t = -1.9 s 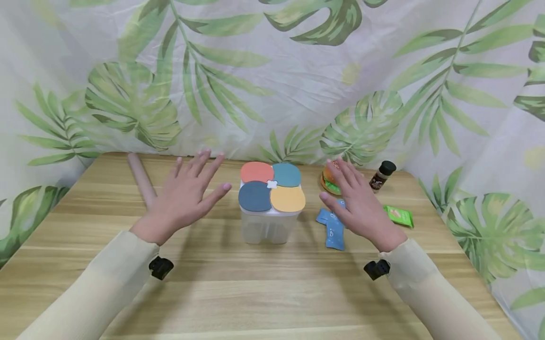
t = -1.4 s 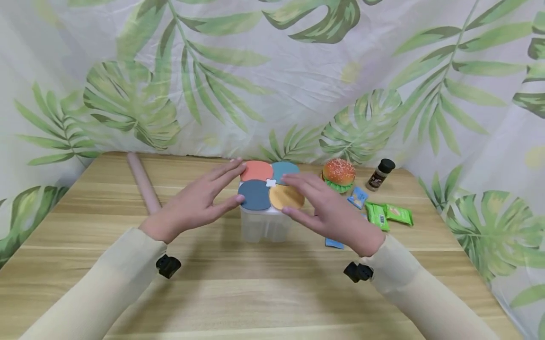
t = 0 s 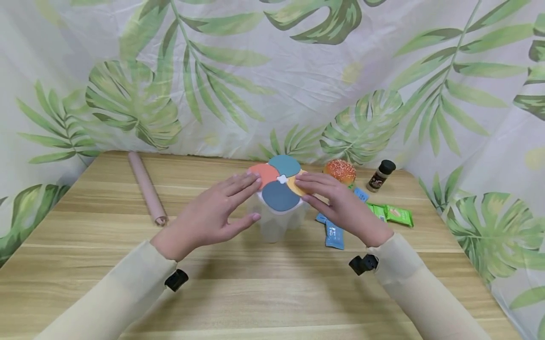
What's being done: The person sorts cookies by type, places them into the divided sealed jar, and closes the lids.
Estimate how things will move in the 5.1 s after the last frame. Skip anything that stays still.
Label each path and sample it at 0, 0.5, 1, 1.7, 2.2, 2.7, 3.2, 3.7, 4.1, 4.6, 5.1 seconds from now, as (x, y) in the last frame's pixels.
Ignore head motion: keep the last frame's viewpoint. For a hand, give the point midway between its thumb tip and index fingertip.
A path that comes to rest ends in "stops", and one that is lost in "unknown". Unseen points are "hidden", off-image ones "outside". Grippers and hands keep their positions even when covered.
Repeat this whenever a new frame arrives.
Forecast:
left hand: (251, 200) (256, 200) (267, 199) (267, 199) (267, 199) (267, 198) (267, 194) (265, 186) stops
right hand: (290, 192) (289, 197) (283, 203) (284, 203) (285, 203) (283, 201) (283, 195) (286, 180) (288, 171) stops

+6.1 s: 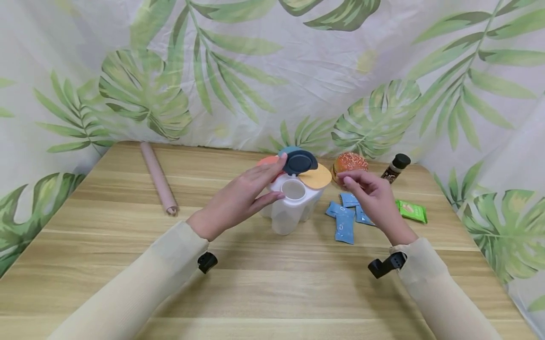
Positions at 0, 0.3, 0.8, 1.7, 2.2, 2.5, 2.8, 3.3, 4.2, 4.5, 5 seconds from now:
blue cookie packet: (345, 227) (345, 227) (343, 228) (344, 212) (346, 190) (331, 182) (307, 176) (296, 182) (295, 187) (292, 192) (291, 195)
right hand: (329, 180) (332, 209) (333, 223) (333, 204) (341, 184) (330, 177) (310, 172) (294, 180) (293, 189) (290, 194) (286, 197)

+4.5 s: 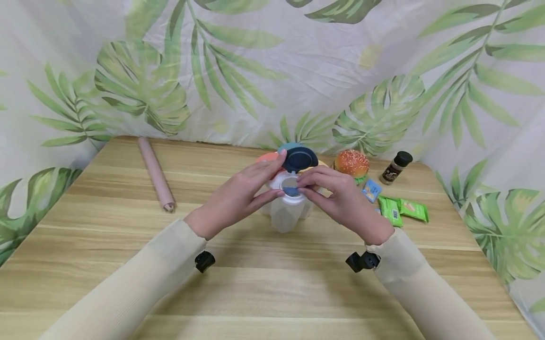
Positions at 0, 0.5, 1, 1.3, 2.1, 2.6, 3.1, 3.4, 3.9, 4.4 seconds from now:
blue cookie packet: (291, 191) (290, 193) (289, 195) (281, 217) stops
blue cookie packet: (334, 213) (334, 213) (334, 213) (334, 213) (334, 213) (334, 213) (331, 211) (331, 210) (333, 212) (340, 204)
right hand: (289, 192) (285, 195) (284, 199) (283, 199) (326, 178) (324, 199) (320, 202) (319, 202) (321, 205) (330, 193)

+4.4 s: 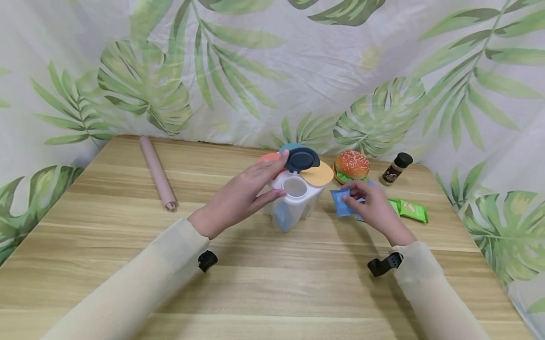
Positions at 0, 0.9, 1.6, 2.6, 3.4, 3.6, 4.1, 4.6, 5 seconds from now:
blue cookie packet: (345, 202) (339, 169) (303, 176) (297, 181) (294, 183) (293, 185) (291, 189) hidden hidden
right hand: (331, 193) (335, 165) (301, 176) (294, 178) (289, 183) (288, 186) (284, 189) (284, 193) (289, 190)

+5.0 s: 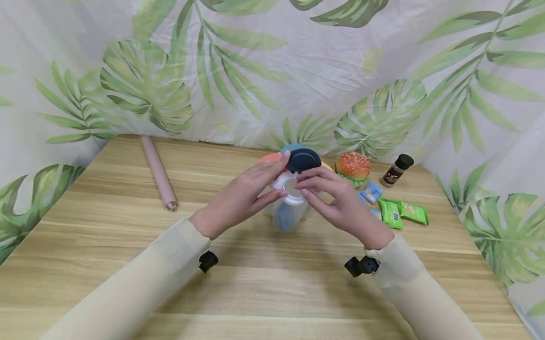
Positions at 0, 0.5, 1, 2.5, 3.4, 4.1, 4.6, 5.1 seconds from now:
blue cookie packet: (375, 214) (375, 214) (367, 215) (364, 216) (328, 176) (299, 178) (294, 178) (292, 180)
right hand: (290, 190) (339, 185) (352, 210) (349, 207) (328, 175) (297, 179) (290, 177) (288, 181)

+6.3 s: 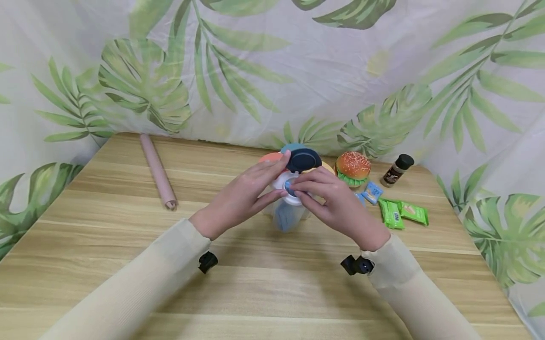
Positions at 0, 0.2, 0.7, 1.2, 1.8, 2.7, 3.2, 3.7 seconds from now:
blue cookie packet: (360, 197) (360, 197) (360, 197) (360, 197) (351, 198) (349, 206) (353, 210) (355, 210)
right hand: (282, 195) (280, 198) (287, 192) (335, 182) (338, 199) (334, 204) (335, 205) (339, 205)

